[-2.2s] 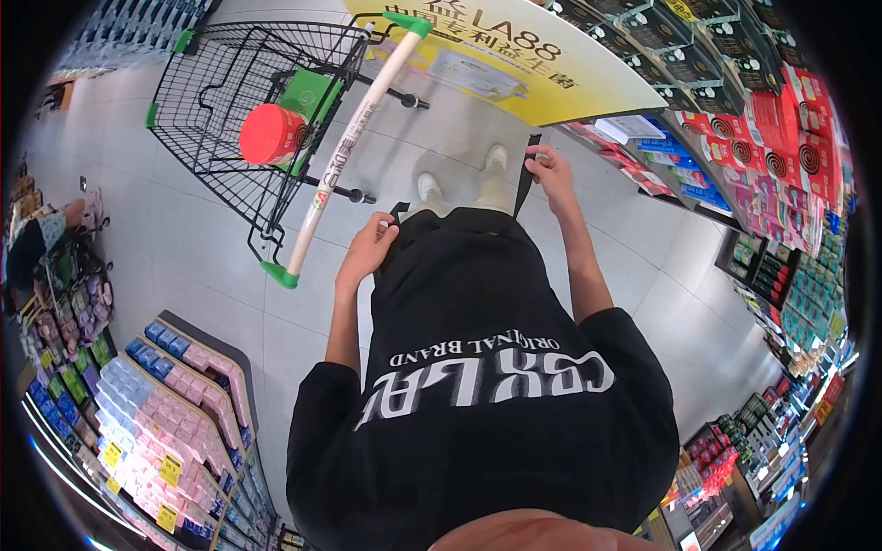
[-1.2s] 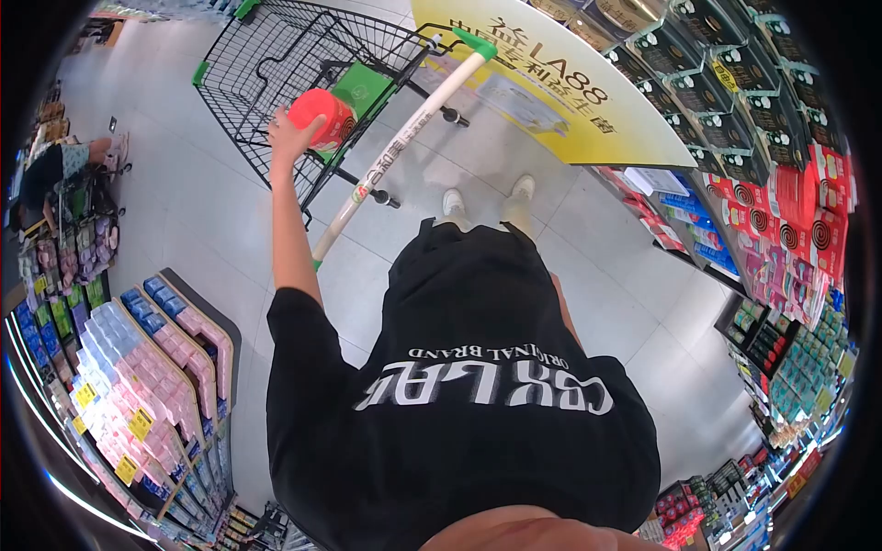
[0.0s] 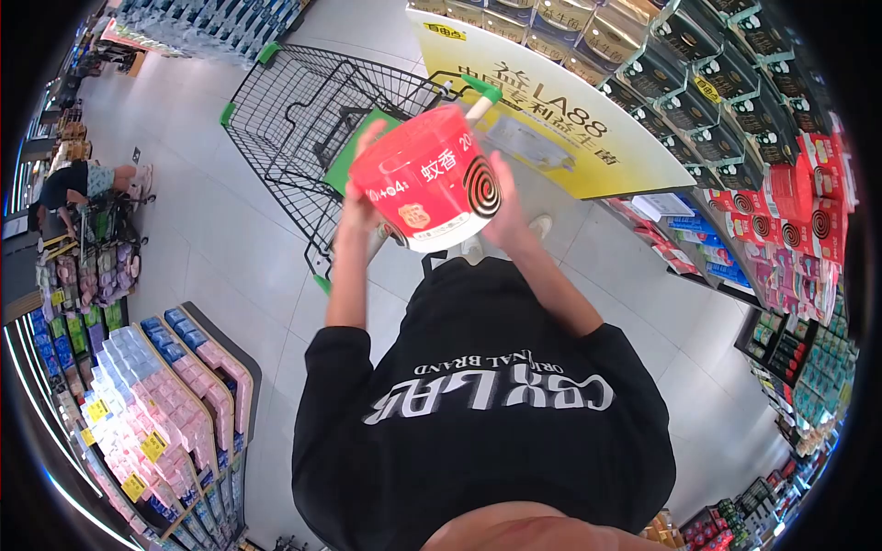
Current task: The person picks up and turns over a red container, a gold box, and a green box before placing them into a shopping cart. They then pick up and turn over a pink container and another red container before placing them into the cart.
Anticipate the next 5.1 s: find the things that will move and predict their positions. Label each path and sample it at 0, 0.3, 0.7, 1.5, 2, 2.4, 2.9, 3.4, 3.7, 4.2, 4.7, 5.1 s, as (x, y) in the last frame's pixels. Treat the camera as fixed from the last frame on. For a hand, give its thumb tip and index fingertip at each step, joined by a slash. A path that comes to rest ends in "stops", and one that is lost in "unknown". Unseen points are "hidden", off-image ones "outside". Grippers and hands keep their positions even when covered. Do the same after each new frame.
red mosquito coil tub: (427, 179) (483, 197) (602, 249) (830, 193) stops
gold box: hidden hidden hidden (645, 11) (645, 11) outside (511, 171) (387, 129) (390, 118) stops
dark green box: hidden hidden hidden (693, 27) (693, 27) (693, 27) (693, 27) (693, 27) (693, 27) (693, 27) (693, 1) (564, 126)
shopping cart with green trim: (328, 145) (328, 145) (328, 145) (337, 140) (345, 146) (353, 140) (346, 142) stops
left hand: (347, 187)/(384, 126) (422, 166)/(452, 159) (553, 223)/(560, 175) (449, 172)/(435, 153) (460, 176)/(447, 173) (474, 171)/(456, 154) (516, 213)/(509, 160) (401, 155)/(367, 125) (393, 157)/(378, 142) (427, 170)/(408, 149) (425, 168)/(405, 147) (564, 189)/(520, 101)
right hand: (493, 156)/(466, 142) (543, 215)/(536, 181) (647, 267)/(626, 245) (735, 146)/(729, 136) outside outside (538, 150)/(509, 145) (507, 236)/(504, 224) (523, 252)/(522, 240) (691, 74)/(702, 54) outside (617, 118)/(592, 103)

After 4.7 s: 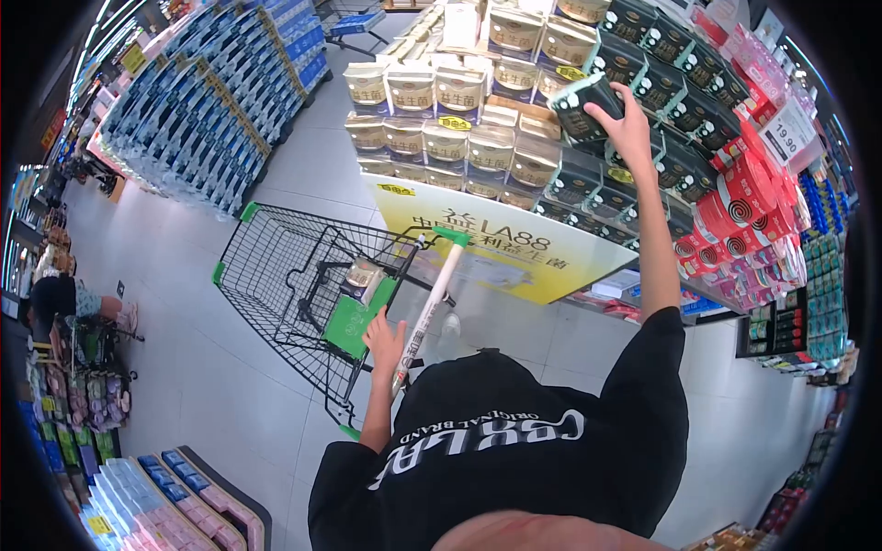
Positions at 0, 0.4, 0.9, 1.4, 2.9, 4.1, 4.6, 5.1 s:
red mosquito coil tub: (751, 194) (751, 194) (751, 194) (751, 194) (755, 200) (689, 307) (633, 338) (406, 351)
dark green box: (587, 110) (505, 273) (412, 274) (352, 281) (412, 286) stops
left hand: (403, 324)/(383, 308) (517, 321)/(468, 261) (425, 301)/(375, 267) (364, 304)/(344, 298) (448, 321)/(438, 325) (703, 321)/(698, 283) (609, 339)/(602, 333) (405, 362)/(384, 365)
right hand: (590, 106)/(611, 87) (548, 244)/(527, 237) (481, 279)/(470, 271) (519, 324)/(511, 308) (746, 203)/(775, 202) (702, 295)/(680, 284) (662, 352)/(665, 309) (560, 336)/(555, 335)

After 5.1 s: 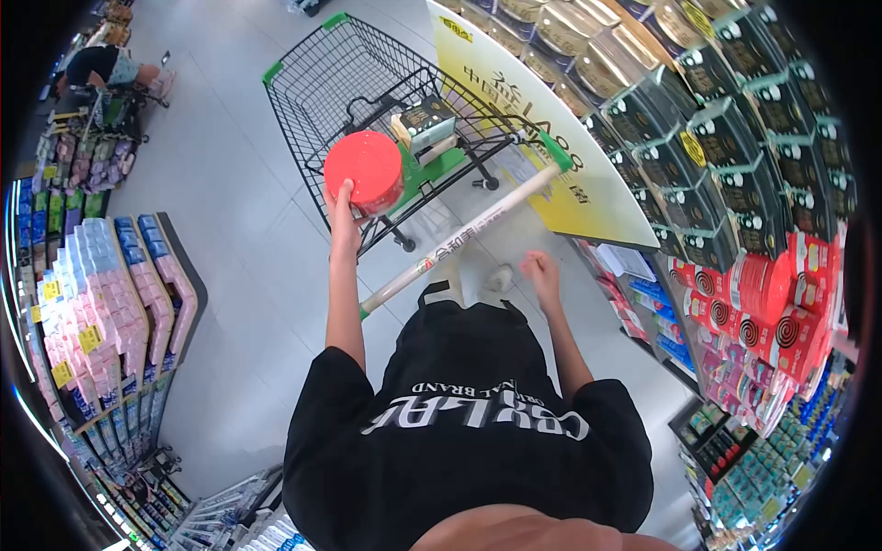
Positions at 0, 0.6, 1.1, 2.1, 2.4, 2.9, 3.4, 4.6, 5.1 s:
red mosquito coil tub: (364, 174) (383, 178) (398, 199) (419, 201) stops
pink tub with white lid: hidden hidden (758, 419) (772, 422) (772, 425) (701, 465) (649, 428) (409, 198) (297, 119)
shopping cart with green trim: (386, 135) (386, 135) (386, 135) (386, 135) (386, 135) (386, 135) (386, 135) (386, 135) (406, 142)
left hand: (348, 179)/(335, 177) (404, 195)/(400, 186) (452, 210)/(441, 215) (568, 349)/(561, 345) (613, 352)/(613, 343) (716, 472)/(730, 456) (666, 442)/(659, 432) (381, 242)/(379, 228) (410, 237)/(405, 242)
right hand: (530, 258)/(526, 254) (527, 308)/(519, 296) (570, 439)/(573, 429) (764, 418)/(770, 432) (763, 423)/(769, 434) (704, 482)/(713, 466) (653, 469)/(681, 451) (421, 228)/(432, 201) (503, 226)/(517, 233)

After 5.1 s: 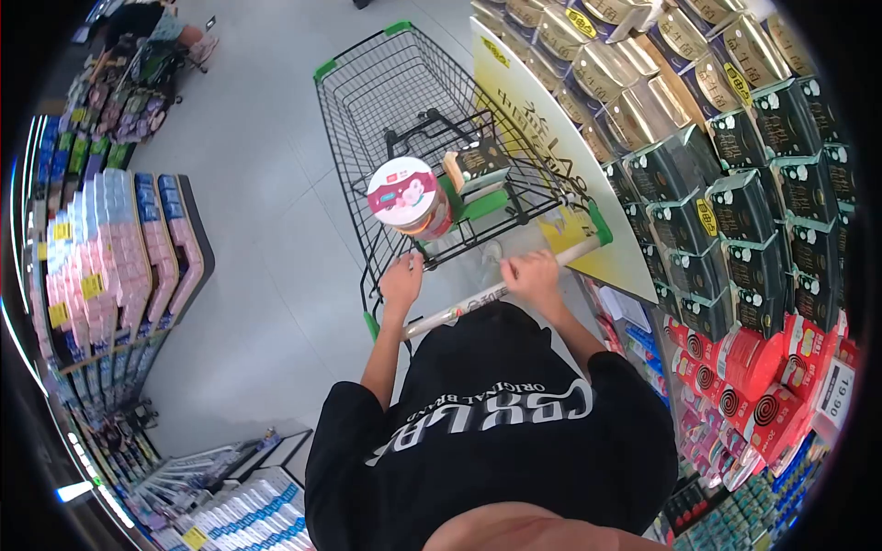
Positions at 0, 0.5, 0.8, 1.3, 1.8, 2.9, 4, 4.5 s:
gold box: hidden (425, 93) (425, 93) (425, 93) (425, 93) (412, 92) (647, 50) (652, 57)
dark green box: (477, 165) (477, 165) (477, 165) (391, 99) (498, 115) (722, 158) stops
pink tub with white lid: (408, 196) (408, 196) (408, 196) (408, 196) (408, 196) (408, 196) (330, 124) (334, 132)
shopping cart with green trim: (430, 158) (398, 128) (374, 105) (351, 74) (360, 75) stops
left hand: (416, 256)/(411, 259) (368, 214)/(366, 221) (398, 138)/(388, 118) (387, 114)/(376, 86) (482, 151)/(483, 93) (410, 100)/(401, 89) (320, 112)/(312, 116) (307, 132)/(327, 135)
right hand: (506, 263)/(519, 271) (454, 236)/(463, 224) (429, 211)/(429, 200) (407, 178)/(402, 170) (522, 115)/(544, 90) (506, 150)/(525, 125) (643, 51)/(684, 36) (616, 115)/(619, 115)

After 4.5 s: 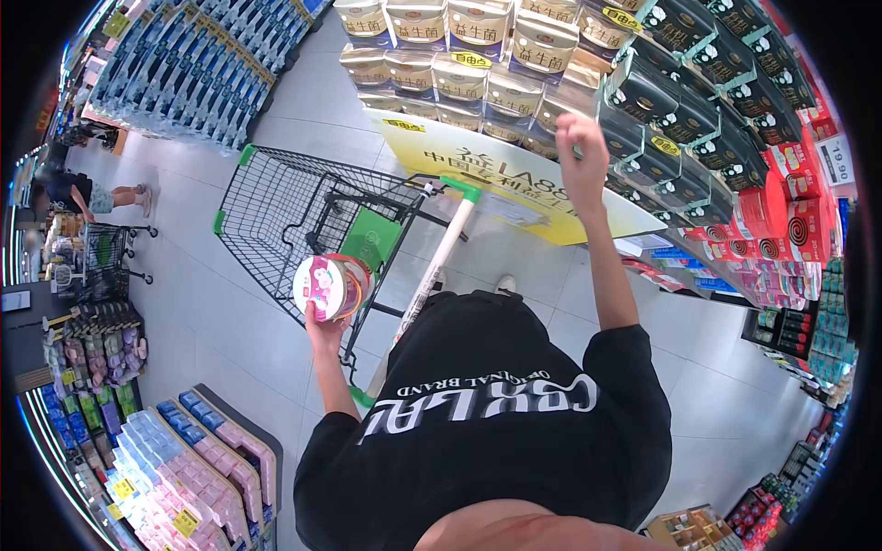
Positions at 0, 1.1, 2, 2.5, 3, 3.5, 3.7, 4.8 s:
red mosquito coil tub: (354, 280) (354, 280) (354, 280) (354, 280) (354, 280) (354, 280) (354, 280) (406, 298)
pink tub with white lid: (327, 288) (590, 295) (589, 412) (676, 390) (814, 316) (812, 285) (812, 285) hidden
shopping cart with green trim: (331, 231) (370, 239) (404, 279) (496, 318) (560, 336) (581, 332) (569, 328) (430, 296)
left hand: (306, 304)/(321, 294) (445, 270)/(431, 256) (472, 278)/(450, 274) (511, 333)/(494, 329) (565, 348)/(550, 348) (584, 343)/(570, 343) (578, 337)/(563, 336) (439, 320)/(387, 305)
right hand: (562, 133)/(565, 132) (608, 308)/(603, 304) (605, 418)/(594, 409) (695, 398)/(686, 385) (821, 339)/(817, 329) (747, 334)/(744, 326) (648, 382)/(645, 377) (589, 330)/(592, 329)

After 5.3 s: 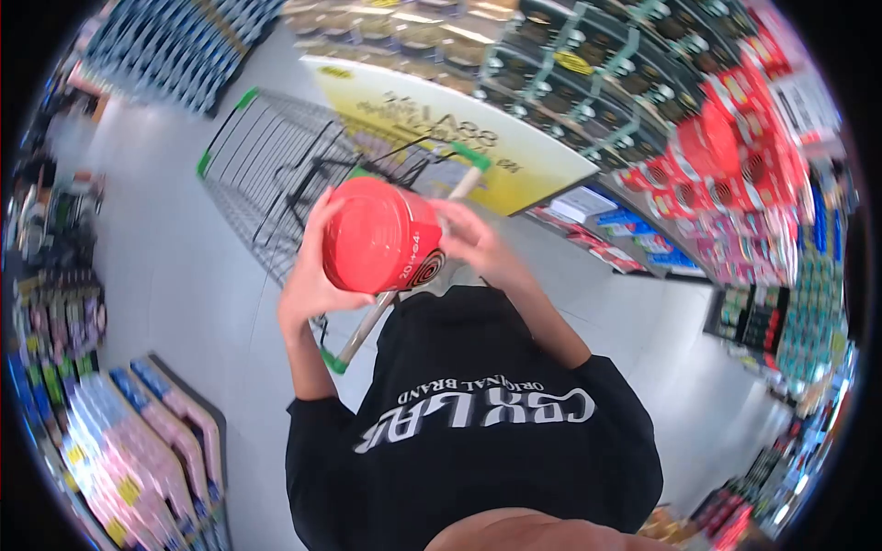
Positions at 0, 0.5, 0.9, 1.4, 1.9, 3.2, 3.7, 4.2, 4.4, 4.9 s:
red mosquito coil tub: (382, 237) (630, 204) (743, 138) stops
gold box: outside outside outside outside outside (372, 196) (355, 184) stops
dark green box: (544, 15) (544, 15) (544, 15) (544, 15) (544, 15) (544, 15) (544, 15) (543, 19) (534, 11) (414, 182)
shopping cart with green trim: (303, 200) (303, 200) (323, 192) (315, 195) (297, 194) (308, 191) stops
left hand: (378, 301)/(346, 200) (469, 237)/(459, 189) (435, 237)/(431, 210) (437, 238)/(425, 218) (432, 237)/(421, 217) (376, 209)/(353, 202) (352, 197)/(336, 198) (395, 221)/(378, 205) (395, 223)/(377, 207) (430, 220)/(366, 172)
right hand: (445, 232)/(438, 196) (663, 236)/(646, 213) (748, 154)/(747, 151) (475, 113)/(462, 88) outside (449, 234)/(454, 214) (513, 218)/(511, 207) (542, 17)/outside (531, 7)/outside (439, 195)/(436, 153)

